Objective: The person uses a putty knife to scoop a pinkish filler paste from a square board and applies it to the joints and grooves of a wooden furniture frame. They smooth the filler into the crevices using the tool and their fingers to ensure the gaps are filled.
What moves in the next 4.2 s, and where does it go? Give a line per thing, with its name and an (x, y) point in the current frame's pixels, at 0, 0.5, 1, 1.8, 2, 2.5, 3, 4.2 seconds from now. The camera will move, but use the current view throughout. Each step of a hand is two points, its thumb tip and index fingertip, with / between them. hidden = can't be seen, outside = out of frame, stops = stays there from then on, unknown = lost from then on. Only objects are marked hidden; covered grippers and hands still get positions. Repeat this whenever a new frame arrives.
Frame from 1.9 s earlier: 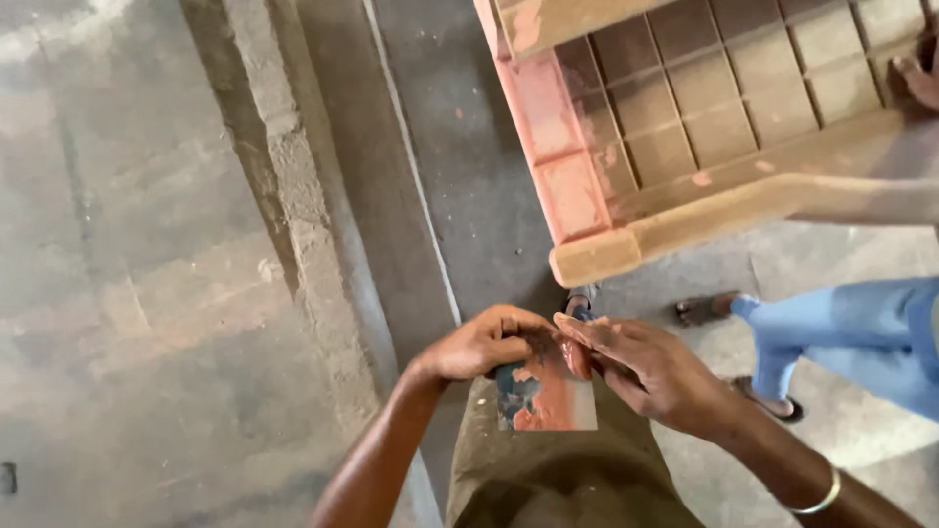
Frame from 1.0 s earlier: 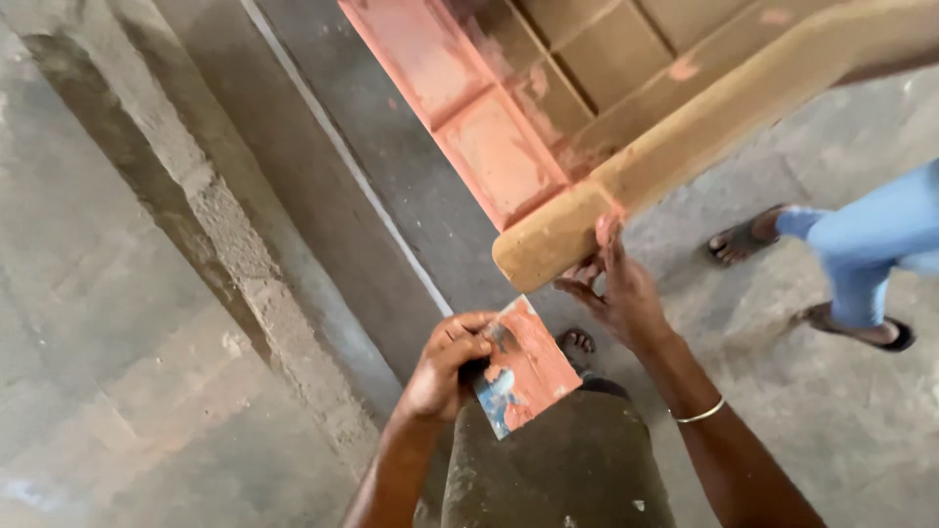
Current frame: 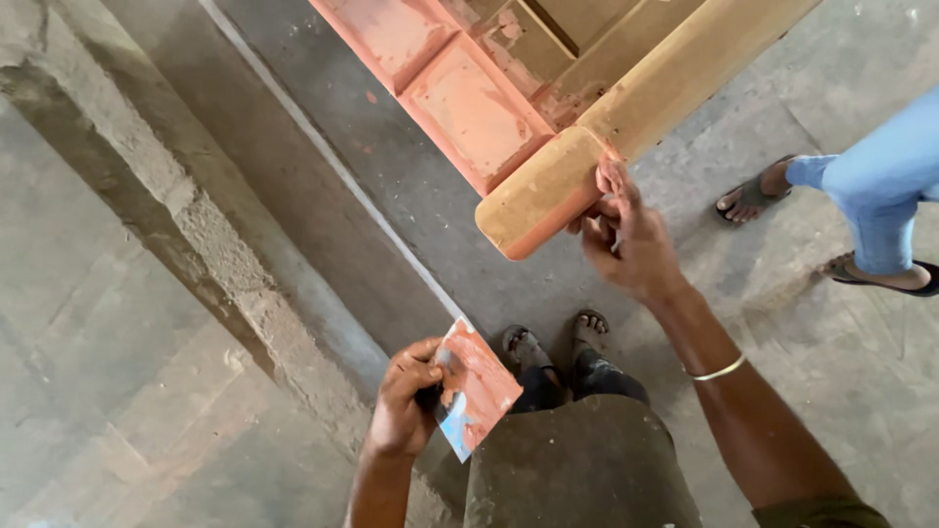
flat metal putty knife blade with pink filler: (472, 389) (486, 416) (470, 412) (496, 405) (491, 398) (518, 413) (473, 290) (406, 270)
left hand: (437, 370)/(461, 356) (457, 374)/(480, 356) (441, 384)/(471, 364) (466, 375)/(492, 358) (459, 371)/(488, 355) (481, 380)/(509, 367) (434, 276)/(454, 270) (374, 246)/(402, 240)
right hand: (591, 231)/(612, 159) (535, 411)/(492, 374) (639, 212)/(653, 168) (638, 225)/(677, 175) (558, 276)/(549, 257) (576, 374)/(536, 327) (592, 317)/(554, 235) (584, 231)/(577, 140)

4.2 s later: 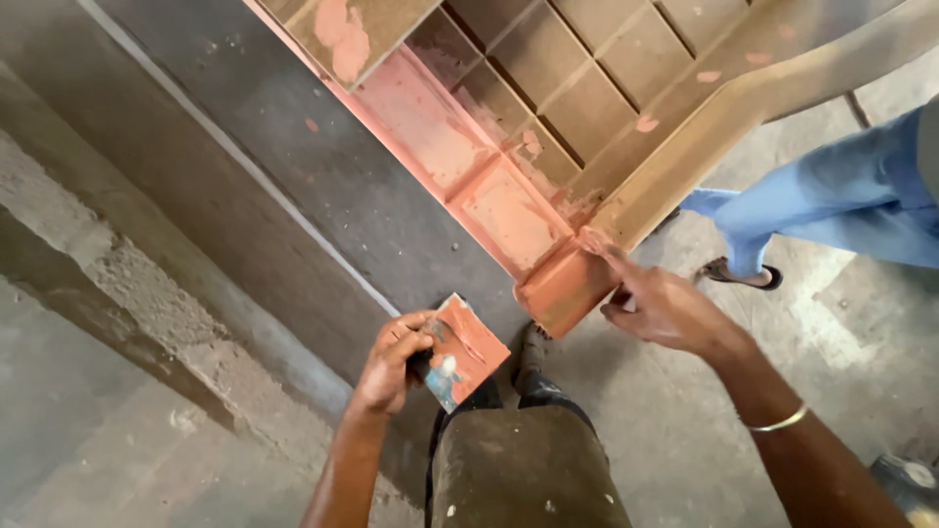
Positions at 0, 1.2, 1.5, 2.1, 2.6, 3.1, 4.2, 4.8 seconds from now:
flat metal putty knife blade with pink filler: (459, 353) (479, 381) (488, 381) (502, 382) (513, 381) (500, 394) (506, 399) (546, 400)
left hand: (427, 336)/(447, 325) (451, 357)/(475, 340) (461, 357)/(486, 343) (473, 361)/(498, 346) (488, 356)/(511, 346) (470, 383)/(489, 363) (474, 386)/(494, 366) (514, 379)/(535, 367)
right hand: (612, 312)/(601, 241) (620, 328)/(582, 272) (628, 319)/(620, 255) (591, 333)/(597, 264) (583, 397)/(540, 374) (584, 331)/(524, 301) (576, 300)/(559, 245) (610, 383)/(566, 362)

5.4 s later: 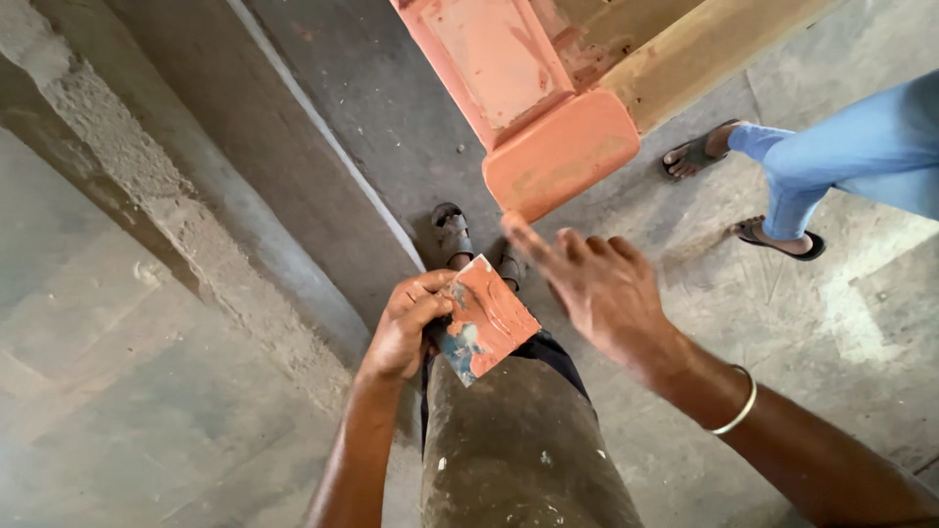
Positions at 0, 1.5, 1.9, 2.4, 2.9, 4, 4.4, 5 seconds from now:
flat metal putty knife blade with pink filler: (486, 320) (512, 329) (490, 331) (486, 343) (472, 322) (467, 318) (422, 228) (363, 167)
left hand: (446, 302)/(473, 285) (478, 305)/(504, 291) (455, 312)/(477, 299) (454, 315)/(479, 304) (438, 296)/(468, 283) (447, 279)/(479, 277) (389, 201)/(421, 196) (339, 133)/(369, 140)
right hand: (558, 267)/(520, 214) (609, 242)/(600, 178) (569, 259)/(558, 192) (552, 326)/(498, 294) (600, 227)/(596, 160) (554, 314)/(518, 263) (513, 226)/(488, 195) (461, 145)/(458, 86)

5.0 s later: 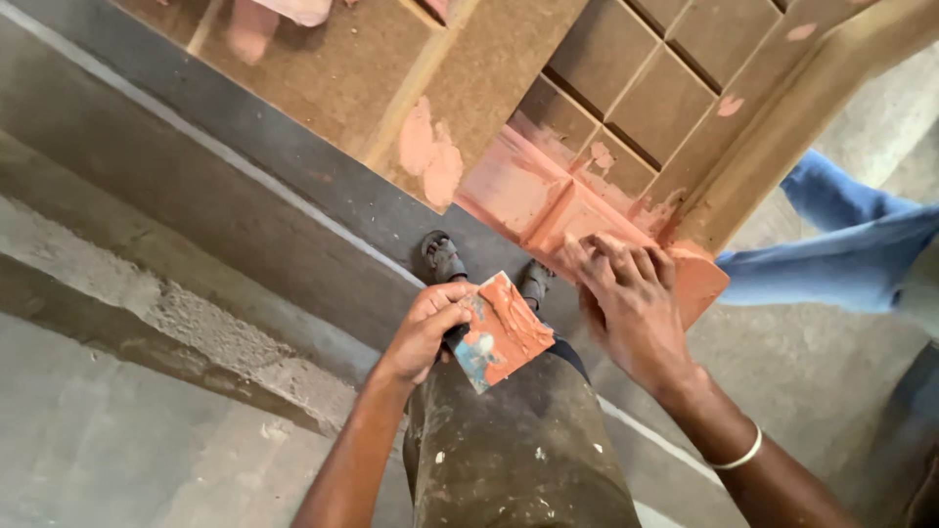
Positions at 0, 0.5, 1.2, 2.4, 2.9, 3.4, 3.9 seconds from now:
flat metal putty knife blade with pink filler: (499, 331) (512, 329) (519, 335) (498, 342) (473, 308) stops
left hand: (468, 312)/(491, 303) (485, 305)/(508, 299) (494, 310)/(516, 304) (475, 315)/(497, 308) (445, 287)/(464, 277) (448, 289)/(471, 276) (446, 289)/(465, 283)
right hand: (587, 293)/(573, 252) (601, 269)/(583, 218) (601, 360)/(624, 304) (583, 329)/(599, 266) (568, 283)/(550, 265) (548, 251)/(524, 207) (558, 233)/(533, 186)

